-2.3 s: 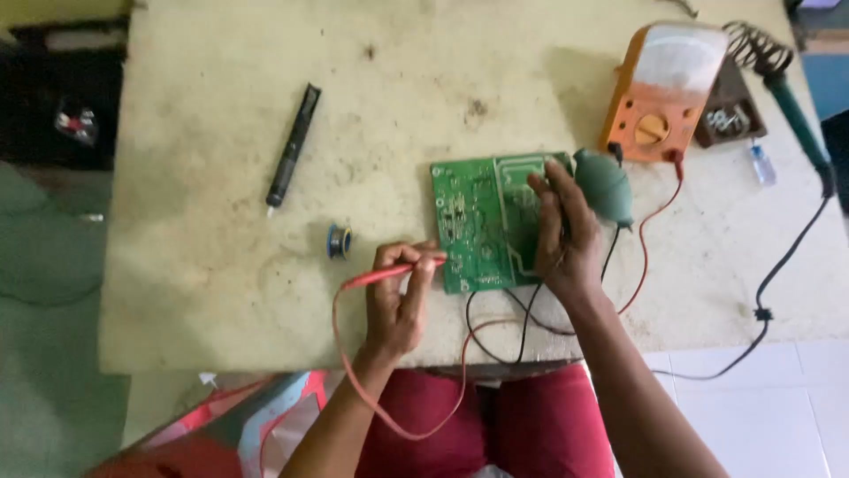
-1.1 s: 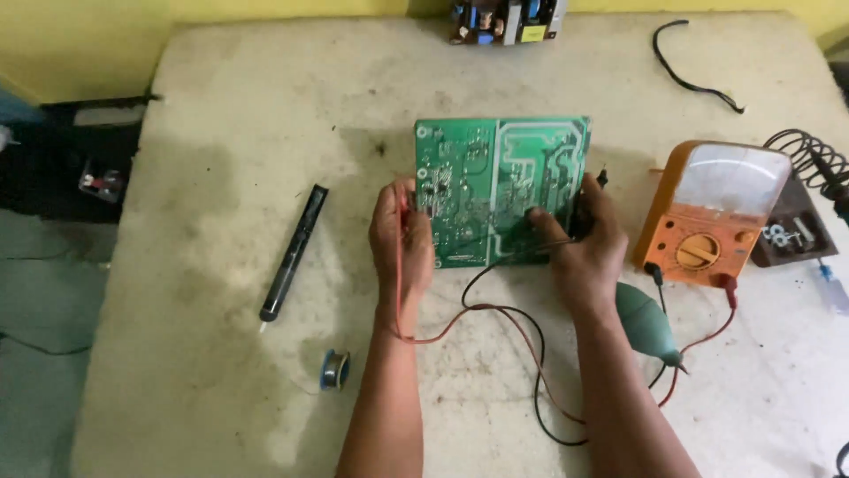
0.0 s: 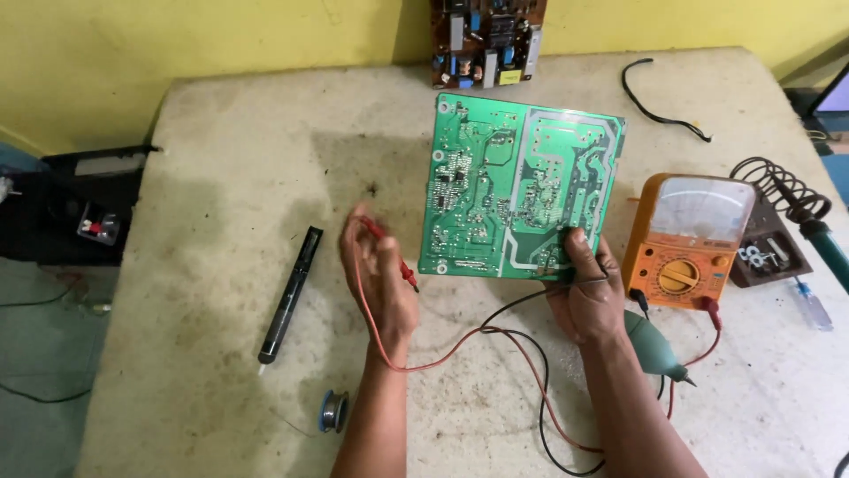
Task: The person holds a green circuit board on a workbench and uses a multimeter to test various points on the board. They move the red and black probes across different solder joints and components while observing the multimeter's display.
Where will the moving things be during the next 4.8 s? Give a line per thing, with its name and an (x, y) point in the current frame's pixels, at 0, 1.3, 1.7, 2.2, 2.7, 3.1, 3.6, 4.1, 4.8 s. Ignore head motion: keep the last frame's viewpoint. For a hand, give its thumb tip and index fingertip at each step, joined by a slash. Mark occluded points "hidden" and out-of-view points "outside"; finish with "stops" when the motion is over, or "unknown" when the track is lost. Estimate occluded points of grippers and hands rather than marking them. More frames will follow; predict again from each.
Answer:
green circuit board: (520, 189) (507, 204) (503, 218) (501, 224) (522, 215) (517, 194) (477, 188) stops
red multimeter probe: (390, 251) (410, 236) (408, 239) (401, 247) (399, 267) (431, 264) (385, 258) stops
left hand: (389, 240)/(357, 206) (445, 252)/(436, 247) (446, 246)/(425, 202) (426, 248)/(416, 210) (410, 237)/(420, 223) (466, 255)/(442, 208) (410, 250)/(396, 212) stops
right hand: (576, 230)/(571, 229) (556, 231)/(559, 215) (567, 242)/(567, 226) (579, 237)/(555, 233) (606, 245)/(582, 237) (547, 277)/(552, 239) (563, 237)/(557, 229) (558, 244)/(559, 227) (559, 246)/(557, 227)

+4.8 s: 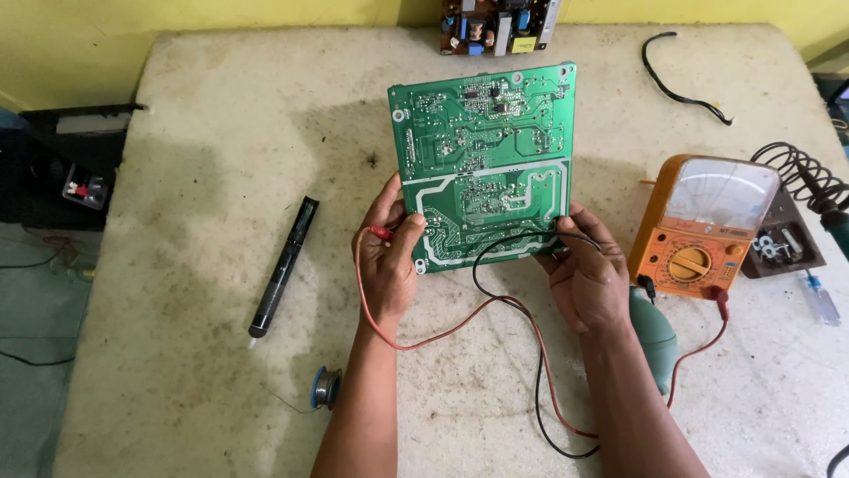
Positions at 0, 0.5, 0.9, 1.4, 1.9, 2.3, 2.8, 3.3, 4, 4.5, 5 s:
green circuit board: (484, 166) (479, 191) (483, 192) (385, 204) (381, 221) (440, 212) (440, 212) (449, 205) (449, 193) (467, 200) (467, 200)
red multimeter probe: (382, 234) (389, 237) (386, 236) (275, 275) (289, 273) (350, 250) (442, 306) (569, 253) (589, 273) (545, 264) (534, 269)
black multimeter probe: hidden (565, 213) (591, 224) (504, 240) (520, 276) (529, 298) (537, 280) (537, 280) (537, 280) hidden hidden
left hand: (413, 224)/(400, 184) (424, 228)/(412, 184) (424, 237)/(410, 191) (328, 263)/(314, 231) (333, 263)/(309, 223) (349, 222)/(353, 201) (486, 261)/(466, 233) (404, 226)/(369, 217) (425, 204)/(387, 199) (442, 208)/(404, 204) (443, 209)/(405, 207)
right hand: (566, 227)/(566, 207) (580, 225)/(583, 185) (613, 215)/(615, 205) (488, 238)/(465, 232) (441, 269)/(414, 265) (561, 259)/(532, 276) (464, 295)/(475, 238) (540, 227)/(546, 211) (567, 236)/(549, 210) (505, 241)/(516, 235) (504, 243)/(519, 240)

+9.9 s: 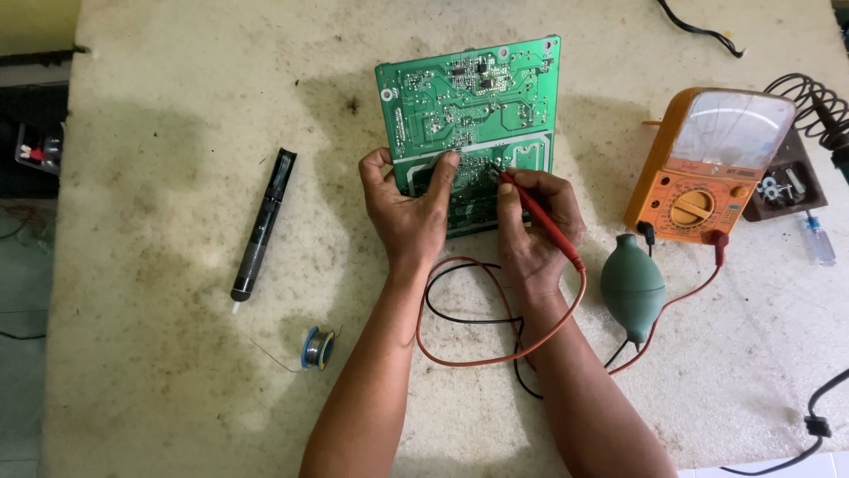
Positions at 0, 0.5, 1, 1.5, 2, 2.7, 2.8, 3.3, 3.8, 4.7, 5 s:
right hand: (504, 183)/(518, 179) (505, 185)/(519, 181) (515, 182)/(529, 180) (505, 193)/(517, 189) (501, 191)/(513, 186) (518, 188)/(531, 184) (515, 189)/(527, 186) (519, 185)/(532, 183) (517, 182)/(531, 179) (495, 202)/(508, 196) (493, 202)/(504, 195)

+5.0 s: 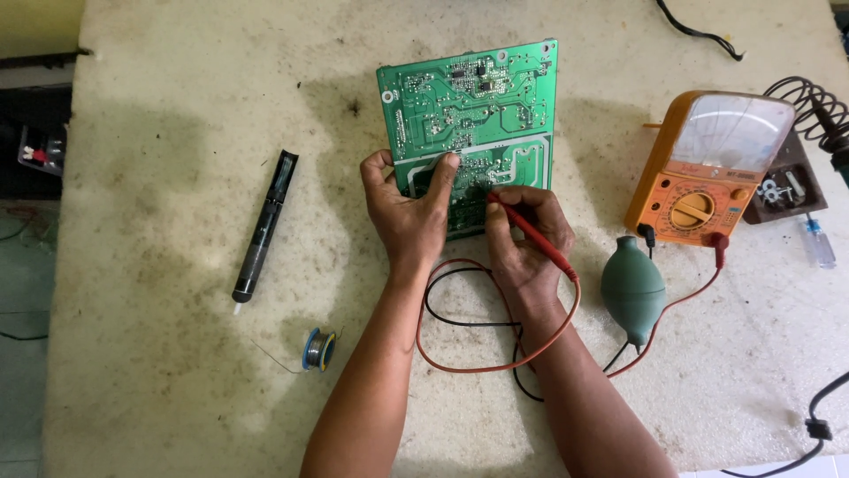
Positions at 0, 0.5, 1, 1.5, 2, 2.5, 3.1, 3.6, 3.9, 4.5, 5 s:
red multimeter probe: (532, 232) (532, 226) (531, 231) (517, 231) (516, 229) (516, 232) (512, 231) (511, 229) (514, 232) stops
right hand: (493, 203)/(504, 196) (496, 195)/(507, 191) (494, 198)/(512, 195) (482, 197)/(498, 197) (477, 196)/(492, 196) (477, 198)/(492, 199) (473, 199)/(488, 198) (473, 198)/(488, 197) (474, 200)/(488, 200) (478, 201)/(492, 201) (481, 199)/(497, 200)

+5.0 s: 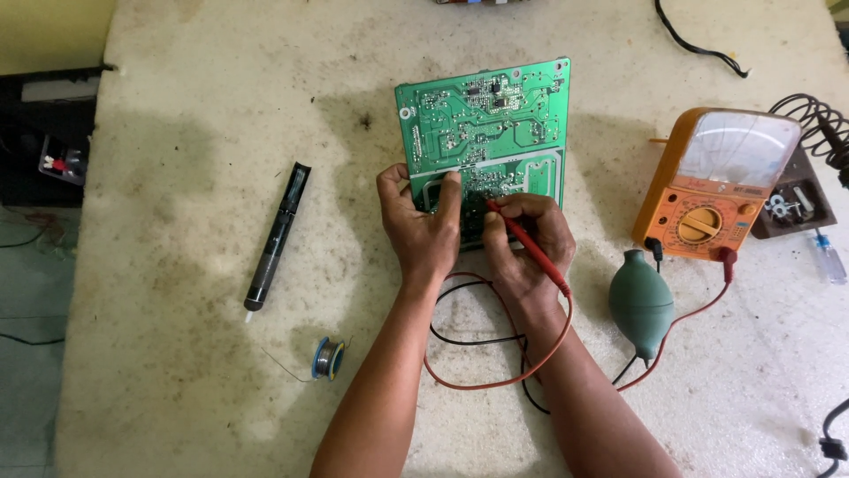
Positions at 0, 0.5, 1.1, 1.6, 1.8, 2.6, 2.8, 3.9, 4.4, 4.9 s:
green circuit board: (483, 157) (485, 157) (484, 158) (484, 156) (483, 156) (484, 158) (491, 163) (501, 196) stops
red multimeter probe: (528, 246) (531, 245) (524, 246) (533, 253) (527, 251) (541, 248) (599, 235) (564, 247) stops
left hand: (457, 175)/(419, 169) (458, 174)/(421, 168) (458, 175)/(420, 168) (458, 173)/(422, 166) (457, 174)/(420, 167) (458, 174)/(420, 169) (462, 166)/(419, 166) (467, 182)/(431, 148) stops
right hand: (492, 211)/(507, 212) (492, 211)/(506, 214) (482, 216)/(497, 217) (492, 223)/(506, 222) (488, 224)/(502, 223) (499, 213)/(514, 215) (565, 190)/(581, 199) (523, 211)/(540, 211) stops

